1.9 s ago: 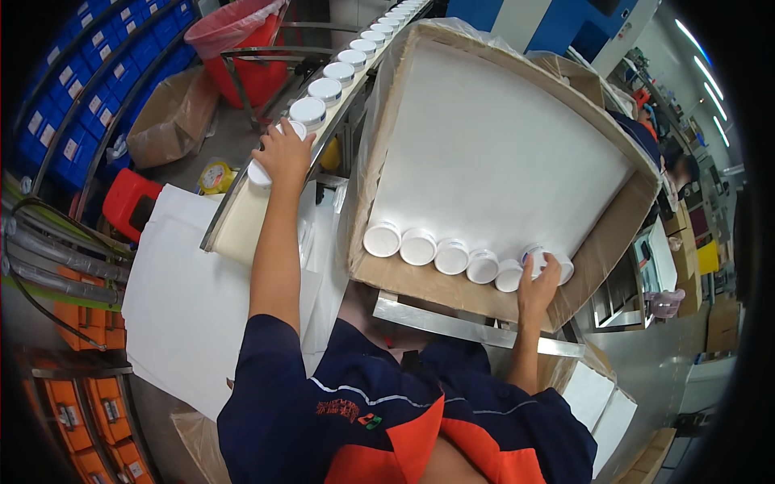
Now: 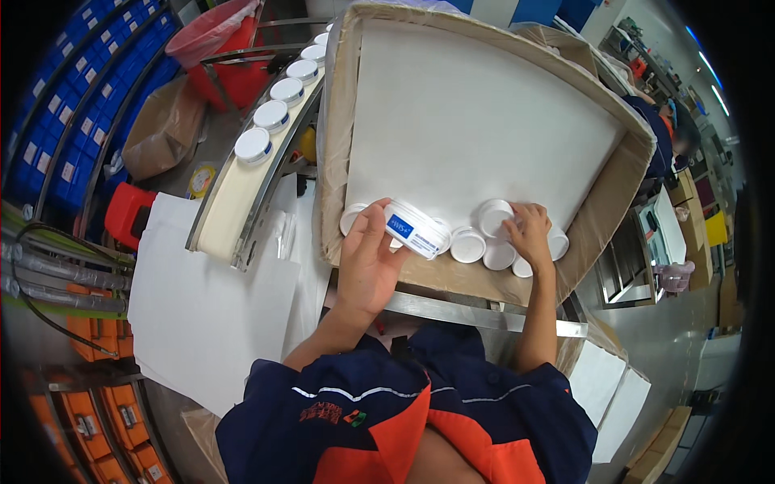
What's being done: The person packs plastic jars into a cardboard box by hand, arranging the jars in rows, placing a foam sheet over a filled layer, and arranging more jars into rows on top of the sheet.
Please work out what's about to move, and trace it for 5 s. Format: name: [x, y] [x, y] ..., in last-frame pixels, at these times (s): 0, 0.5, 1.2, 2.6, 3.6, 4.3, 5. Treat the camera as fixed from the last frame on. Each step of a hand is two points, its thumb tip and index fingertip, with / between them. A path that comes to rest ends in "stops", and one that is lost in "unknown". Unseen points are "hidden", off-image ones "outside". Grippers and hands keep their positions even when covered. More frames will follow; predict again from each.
white plastic jar: [415, 229] [419, 231] [419, 257] [448, 222] [459, 214] stops
white plastic jar: [271, 116] [271, 116] [271, 116] [332, 159] [453, 156] [379, 195] [381, 196]
white plastic jar: [253, 146] [253, 146] [253, 146] hidden [421, 204] hidden hidden
white plastic jar: [287, 92] [287, 92] [287, 92] [287, 92] [287, 92] [227, 166] [357, 211]
left hand: [369, 208]/[390, 201] [384, 226]/[388, 201] [396, 240]/[412, 228] [348, 199]/[305, 141] [418, 217]/[416, 196] [240, 160]/[234, 148] [328, 177]/[331, 156]
right hand: [506, 224]/[512, 207] [424, 273]/[444, 220] [431, 287]/[434, 249] [474, 247]/[456, 228] [469, 170]/[472, 153] [383, 202]/[386, 168] [406, 235]/[409, 192]

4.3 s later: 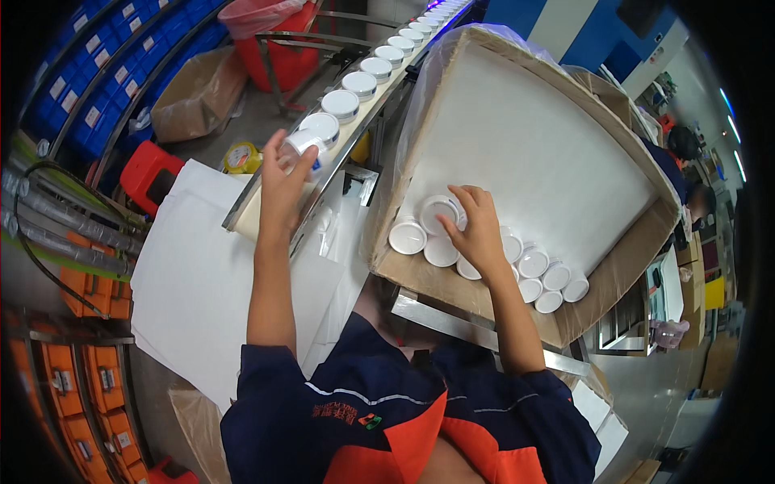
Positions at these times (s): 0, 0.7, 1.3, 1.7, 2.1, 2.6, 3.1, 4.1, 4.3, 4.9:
white plastic jar: [303, 151] [507, 252] [516, 206] [538, 216] [566, 229] [505, 205] [445, 179] [428, 177] stops
white plastic jar: [339, 105] [339, 105] [318, 122] [342, 100] [497, 176] [478, 142] [493, 111] [536, 200] [509, 212] [506, 213]
white plastic jar: [320, 128] [320, 128] [324, 137] [326, 142] [418, 173] [443, 186] [455, 190] [478, 196] [473, 192] [470, 194]
white plastic jar: hidden hidden hidden hidden hidden hidden [390, 108] [390, 108] [390, 108] [315, 134]
white plastic jar: hidden hidden hidden hidden hidden hidden [373, 133] [373, 133] [373, 133] [499, 185]
left hand: [308, 147]/[297, 132] [414, 190]/[412, 168] [330, 139]/[304, 121] [367, 146]/[320, 100] [479, 199]/[492, 159] [477, 168]/[463, 121] [489, 134]/[464, 97] [514, 175]/[499, 169] [506, 167]/[493, 162] [325, 146]/[287, 123]
right hand: [442, 221]/[452, 190] [482, 263]/[503, 228] [516, 220]/[531, 200] [526, 237]/[548, 214] [541, 247]/[571, 225] [503, 213]/[512, 197] [445, 189]/[448, 168] [524, 225]/[537, 211] [507, 223]/[530, 203] [489, 214]/[529, 186]

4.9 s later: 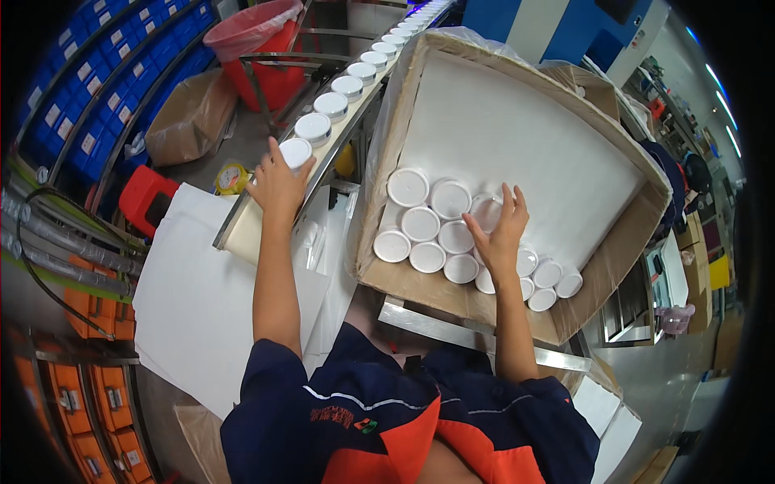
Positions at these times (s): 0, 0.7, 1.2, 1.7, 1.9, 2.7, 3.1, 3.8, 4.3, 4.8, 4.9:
white plastic jar: [294, 152] [568, 237] [547, 240] [551, 245] stops
white plastic jar: [468, 187] [532, 212] [522, 230] stops
white plastic jar: hidden [342, 117] [342, 117] [312, 127] [304, 131] [577, 245] [567, 258] [572, 257] stops
white plastic jar: hidden [322, 142] [322, 142] [428, 158] [467, 167] [576, 202] [617, 214] [598, 240] stops
white plastic jar: hidden hidden hidden hidden hidden hidden hidden [346, 114] [317, 123] [543, 185] [565, 209]
white plastic jar: hidden hidden hidden hidden hidden hidden hidden [311, 138] [392, 140] [480, 152] [519, 175]
left hand: [306, 163]/[270, 143] [548, 255]/[572, 216] [484, 221]/[491, 195] [323, 141]/[289, 120] [313, 144]/[286, 124] [575, 206]/[578, 191] [608, 233]/[622, 211] [339, 130]/[313, 111] [326, 137]/[300, 115] [517, 210]/[539, 157] [542, 226]/[569, 188]
right hand: [470, 217]/[507, 185] [573, 246]/[586, 236] [532, 248]/[563, 230] [488, 227]/[520, 201] [459, 240]/[486, 209] [578, 250]/[592, 241] [564, 263]/[580, 257] [575, 243]/[600, 226] [536, 238]/[566, 219] [485, 265]/[491, 254] [474, 273]/[476, 264]

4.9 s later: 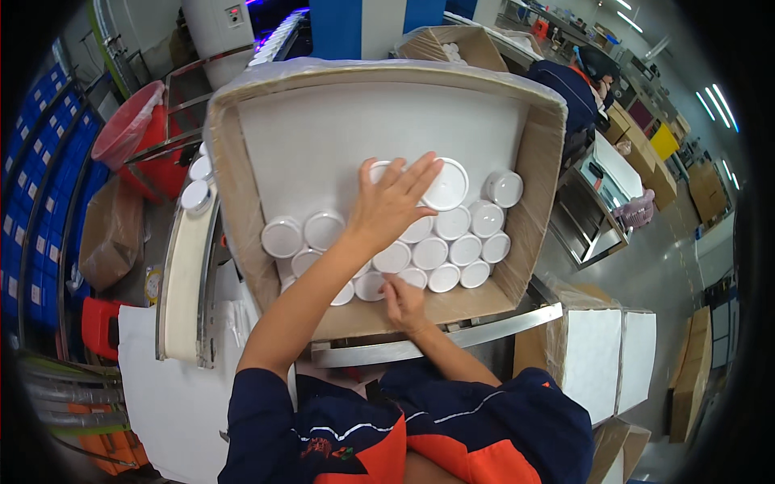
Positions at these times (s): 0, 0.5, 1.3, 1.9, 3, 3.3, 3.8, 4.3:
white plastic jar: [443, 184] [476, 186] stops
white plastic jar: [380, 174] [425, 179] [436, 189] stops
white plastic jar: [202, 171] [200, 181] [198, 192] [320, 161] [392, 190] stops
white plastic jar: [196, 196] hidden hidden [253, 176] [344, 195] stops
white plastic jar: hidden hidden hidden [188, 164] [188, 164] [194, 171] [140, 165] [295, 156]
white plastic jar: hidden hidden hidden [192, 180] [196, 192] [187, 208] hidden hidden
left hand: [427, 212]/[435, 162] [465, 210]/[478, 177] [209, 195]/[176, 190] [315, 205]/[283, 145] [202, 172]/[159, 170] [220, 176]/[190, 166] [232, 178]/[165, 165] [319, 166]/[275, 151]
right hand: [386, 285]/[384, 275] [380, 291]/[378, 284] [380, 293]/[376, 289] [379, 294]/[375, 290] [379, 293]/[375, 290] [381, 293]/[377, 290] [379, 293]/[375, 290] [380, 286]/[377, 283]

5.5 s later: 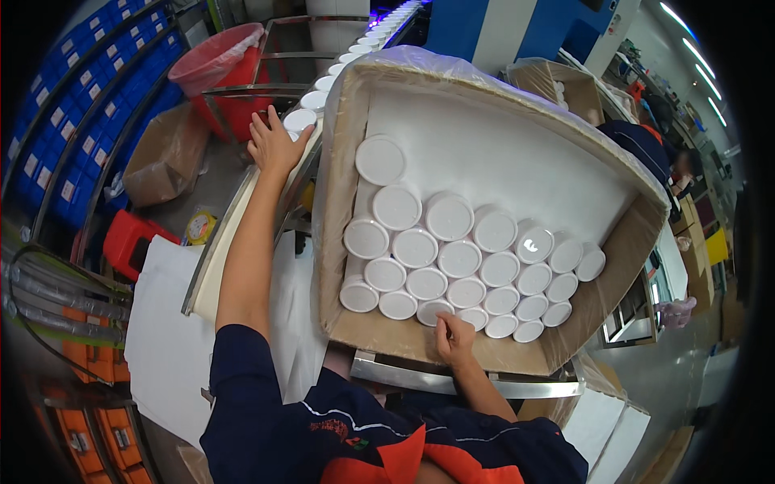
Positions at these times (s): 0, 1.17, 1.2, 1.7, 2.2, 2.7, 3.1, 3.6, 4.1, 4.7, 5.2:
white plastic jar: [299, 121] [496, 173] [492, 172] [487, 186] stops
white plastic jar: hidden hidden hidden hidden hidden hidden hidden [249, 212] [235, 249] [231, 244] [539, 203]
white plastic jar: hidden hidden hidden hidden hidden hidden hidden [239, 239] [232, 278] [218, 267] [469, 182]
white plastic jar: hidden hidden hidden hidden hidden hidden hidden [268, 181] [259, 195] [361, 257] [590, 295]
left hand: [307, 127]/[268, 104] [476, 195]/[510, 164] [475, 196]/[507, 166] [337, 87]/[325, 60] [334, 118]/[316, 99] [396, 118]/[389, 94] [316, 170]/[297, 144] [260, 233]/[227, 206] [252, 279]/[226, 264] [237, 263]/[211, 247] [504, 233]/[512, 164]
right hand: [440, 320]/[438, 316] [434, 320]/[432, 317] [434, 320]/[432, 317] [434, 323]/[433, 319] [421, 324]/[421, 320] [420, 325]/[421, 319] [437, 321]/[435, 317] [321, 284]/[305, 269] [268, 218]/[267, 185] [355, 286]/[383, 210] [619, 301]/[586, 269]

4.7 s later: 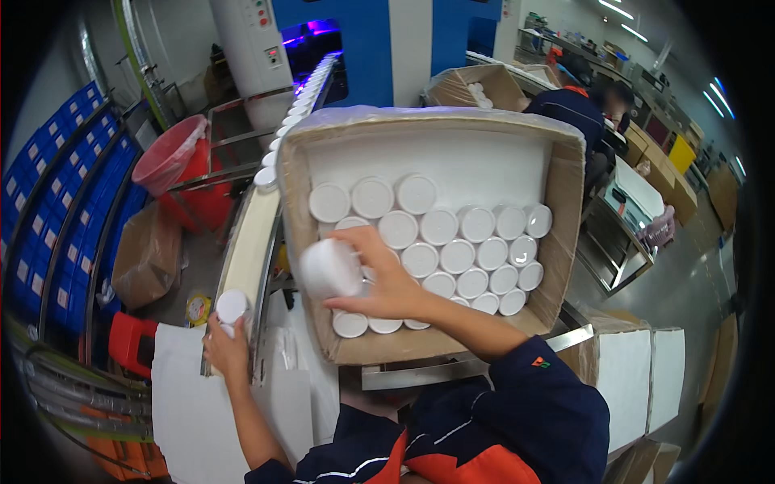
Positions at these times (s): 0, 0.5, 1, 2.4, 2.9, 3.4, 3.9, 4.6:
white plastic jar: [231, 306] [454, 183] [496, 189] stops
white plastic jar: [225, 329] [393, 191] [452, 188] [462, 191] stops
white plastic jar: [331, 269] [537, 239] [549, 233] [526, 190] stops
white plastic jar: hidden hidden hidden hidden [248, 258] [236, 316] [197, 363] [499, 154]
white plastic jar: hidden hidden hidden [249, 224] [229, 304] [215, 352] [199, 395] [446, 156]
white plastic jar: hidden hidden hidden [270, 175] [259, 227] [263, 250] [272, 281] [542, 161]
left hand: [240, 321]/[214, 314] [436, 218]/[419, 164] [478, 205]/[483, 171] [288, 189]/[268, 179] [267, 271]/[239, 252] [255, 327]/[230, 310] [217, 384]/[176, 360] [486, 181]/[495, 137]
right hand: [335, 295]/[337, 231] [571, 233]/[524, 220] [578, 226]/[540, 212] [477, 238]/[492, 212] [259, 269]/[243, 243] [254, 273]/[244, 249] [263, 310]/[257, 251] [526, 165]/[554, 149]

